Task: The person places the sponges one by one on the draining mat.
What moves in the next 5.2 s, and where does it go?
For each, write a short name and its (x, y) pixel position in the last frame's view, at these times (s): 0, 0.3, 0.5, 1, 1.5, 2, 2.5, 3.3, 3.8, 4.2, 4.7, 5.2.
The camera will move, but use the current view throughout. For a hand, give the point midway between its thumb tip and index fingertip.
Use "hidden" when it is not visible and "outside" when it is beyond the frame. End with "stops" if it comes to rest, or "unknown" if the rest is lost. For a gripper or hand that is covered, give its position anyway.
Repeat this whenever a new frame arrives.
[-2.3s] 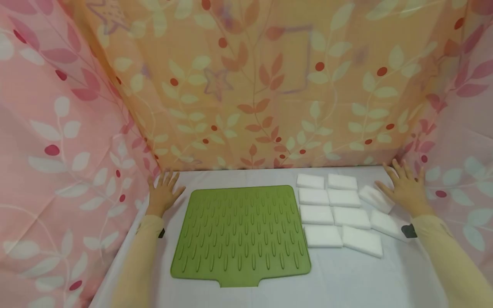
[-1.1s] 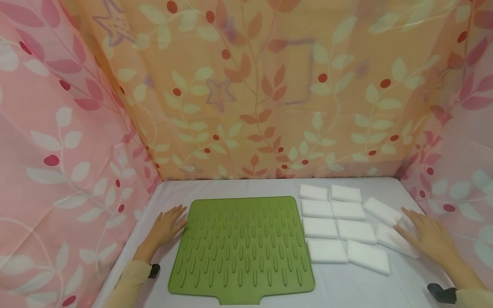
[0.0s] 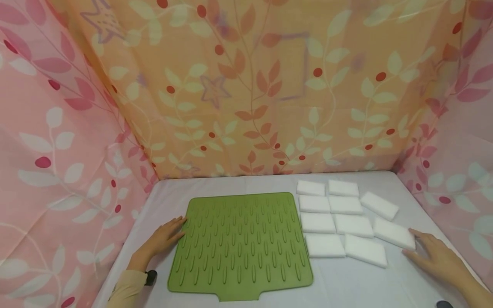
white rectangular sponge: (394, 234) (394, 233) (394, 232) (397, 232) (389, 222) (361, 212) (339, 204) (318, 199) (304, 195) (292, 196) (282, 197) (279, 199)
right hand: (410, 242) (408, 238) (407, 237) (410, 238) (403, 228) (374, 216) (350, 208) (327, 200) (312, 197) (300, 197) (290, 197) (286, 198)

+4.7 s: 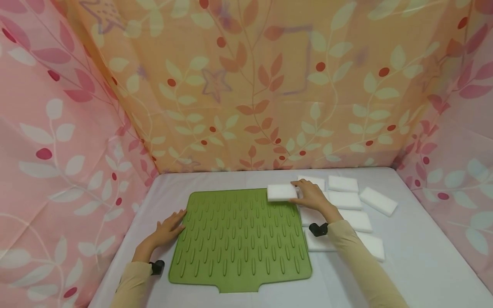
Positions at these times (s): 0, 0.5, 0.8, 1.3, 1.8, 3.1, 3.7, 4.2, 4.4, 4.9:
right hand: (290, 192) (286, 193) (286, 194) (287, 194) (297, 193) (342, 194) (366, 202) (380, 206) (384, 207) (390, 208)

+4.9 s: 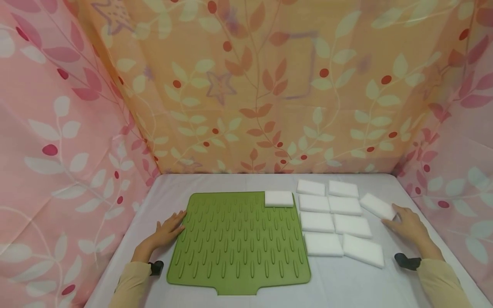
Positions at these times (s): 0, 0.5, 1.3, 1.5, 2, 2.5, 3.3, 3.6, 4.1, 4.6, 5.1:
white rectangular sponge: (378, 206) (378, 204) (372, 201) (367, 201) (355, 200) (345, 200) (326, 202) (318, 204) (304, 206) (292, 211) (283, 213)
right hand: (390, 214) (390, 211) (383, 207) (379, 207) (366, 206) (356, 205) (337, 206) (328, 207) (313, 210) (301, 212) (291, 214)

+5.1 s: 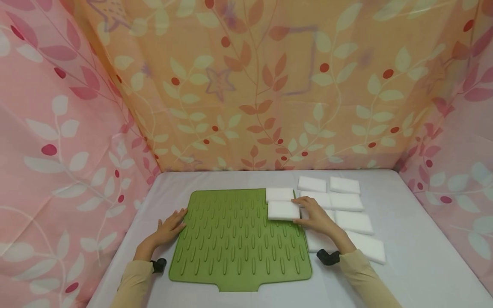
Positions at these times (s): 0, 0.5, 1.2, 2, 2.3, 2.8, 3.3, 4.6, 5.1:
right hand: (292, 212) (290, 212) (292, 212) (307, 212) (316, 213) (329, 216) (344, 222) (370, 241) (372, 250)

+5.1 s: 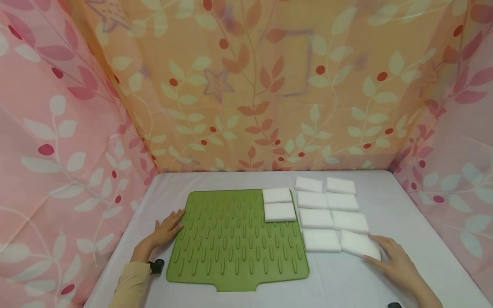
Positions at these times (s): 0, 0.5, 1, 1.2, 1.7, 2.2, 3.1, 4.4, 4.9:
white rectangular sponge: (360, 245) (363, 245) (368, 245) (368, 242) (355, 233) (336, 227) (309, 223) (284, 232) (285, 232)
right hand: (368, 248) (372, 249) (378, 249) (378, 244) (364, 236) (345, 230) (316, 224) (290, 232) (289, 233)

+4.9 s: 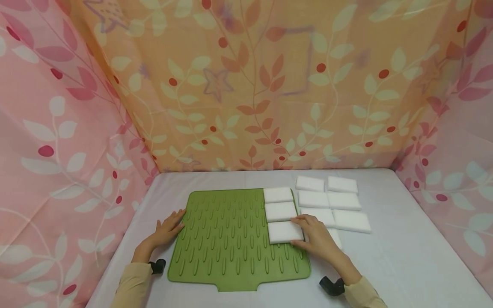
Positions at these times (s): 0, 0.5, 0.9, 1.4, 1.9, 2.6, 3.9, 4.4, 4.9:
right hand: (290, 233) (297, 229) (311, 223) (328, 219) (344, 219) (354, 222) (364, 225) (363, 224) (352, 225)

